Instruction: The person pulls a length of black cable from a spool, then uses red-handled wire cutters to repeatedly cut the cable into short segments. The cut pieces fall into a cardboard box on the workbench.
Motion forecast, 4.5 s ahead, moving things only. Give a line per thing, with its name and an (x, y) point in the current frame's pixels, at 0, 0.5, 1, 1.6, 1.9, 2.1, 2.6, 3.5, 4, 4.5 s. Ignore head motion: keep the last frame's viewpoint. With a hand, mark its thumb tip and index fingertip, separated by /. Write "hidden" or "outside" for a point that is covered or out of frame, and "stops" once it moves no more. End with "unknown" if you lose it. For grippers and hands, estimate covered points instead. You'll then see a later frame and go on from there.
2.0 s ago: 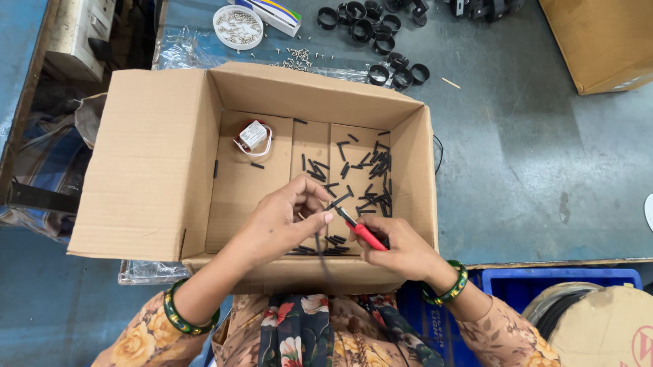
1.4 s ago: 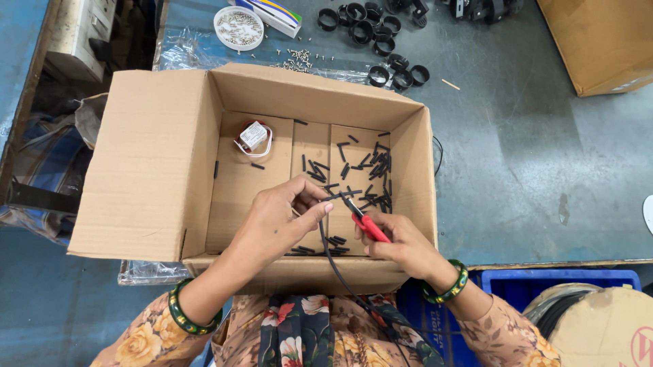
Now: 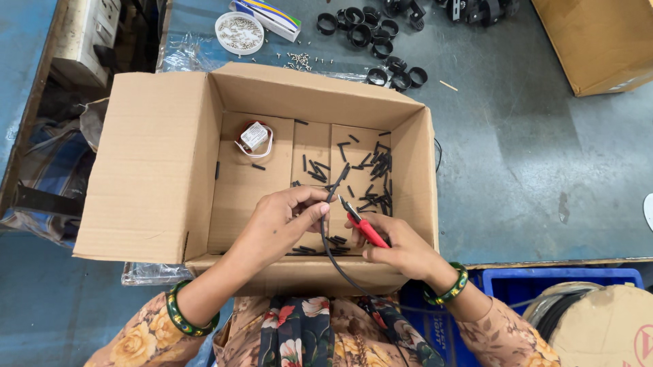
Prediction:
black cable: (328, 250) (331, 251) (332, 252) (332, 252) (335, 251) (340, 251) (347, 253) (347, 254) (347, 255) (358, 251)
right hand: (367, 254)/(350, 226) (367, 255)/(351, 224) (368, 253)/(352, 225) (368, 250)/(361, 240) (368, 248)/(363, 241) (369, 245)/(362, 236) (367, 254)/(351, 231) (366, 257)/(350, 233) (364, 255)/(358, 241) (365, 250)/(364, 242)

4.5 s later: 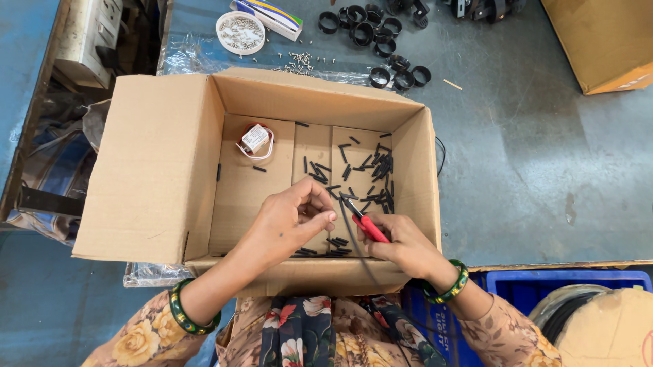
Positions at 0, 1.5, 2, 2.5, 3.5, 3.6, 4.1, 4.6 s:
red-handled wire cutters: (365, 222) (438, 188) (457, 190) (490, 207) (470, 225) (472, 220) (488, 223) (496, 237)
black cable: (359, 251) (372, 258) (358, 253) (361, 258) (355, 275) (355, 270) (354, 251) (362, 249)
left hand: (332, 216)/(327, 208) (340, 212)/(333, 201) (336, 211)/(332, 202) (337, 213)/(335, 202) (332, 227)/(332, 217) (332, 227)/(332, 217) (337, 215)/(335, 205) (341, 211)/(340, 199)
right hand: (367, 249)/(366, 242) (423, 217)/(405, 179) (446, 213)/(425, 173) (479, 232)/(470, 185) (461, 247)/(442, 202) (464, 245)/(442, 200) (469, 240)/(460, 219) (477, 250)/(472, 228)

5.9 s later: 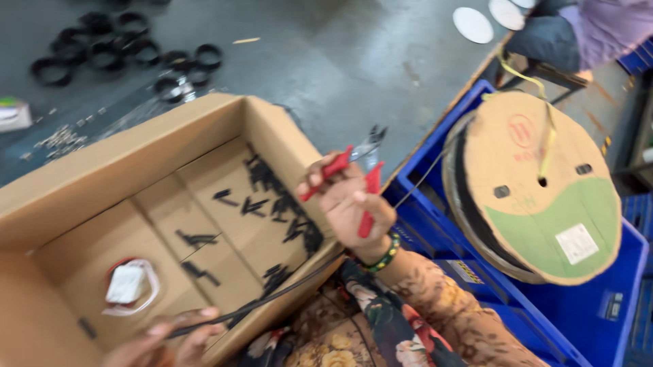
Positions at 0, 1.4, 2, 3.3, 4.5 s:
red-handled wire cutters: (360, 168) (345, 298) (314, 331) (279, 294) (283, 292)
black cable: (260, 302) (291, 310) (227, 311) outside (269, 362)
left hand: (170, 339)/(165, 323) (255, 298)/(259, 268) (226, 323)/(234, 313) (225, 338)/(223, 304) (223, 329)/(228, 301)
right hand: (362, 199)/(328, 163) (353, 353)/(313, 311) outside/(301, 334) (291, 321)/(251, 284) (301, 310)/(272, 292)

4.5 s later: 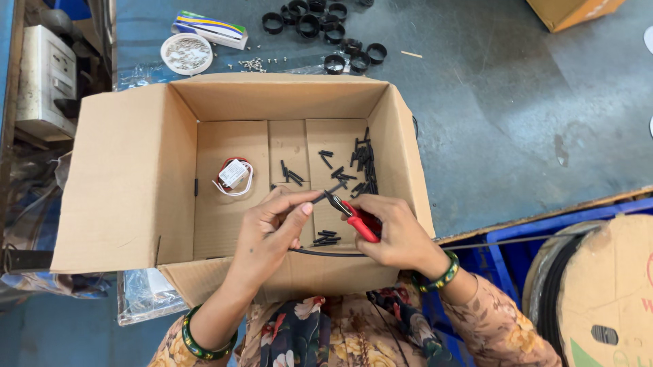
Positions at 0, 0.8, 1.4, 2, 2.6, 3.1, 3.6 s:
red-handled wire cutters: (355, 219) (374, 187) (419, 176) (451, 168) stops
black cable: (321, 254) (312, 223) (294, 209) (357, 254) (374, 255) (386, 254) (387, 256)
left hand: (308, 207)/(319, 195) (267, 178)/(275, 175) (224, 177)/(228, 188) (313, 187)/(316, 180) (313, 185)/(313, 178) (314, 191)/(317, 179) (316, 199)/(320, 186)
right hand: (362, 239)/(348, 213) (364, 197)/(365, 201) (383, 168)/(379, 178) (472, 165)/(472, 158) outside outside outside

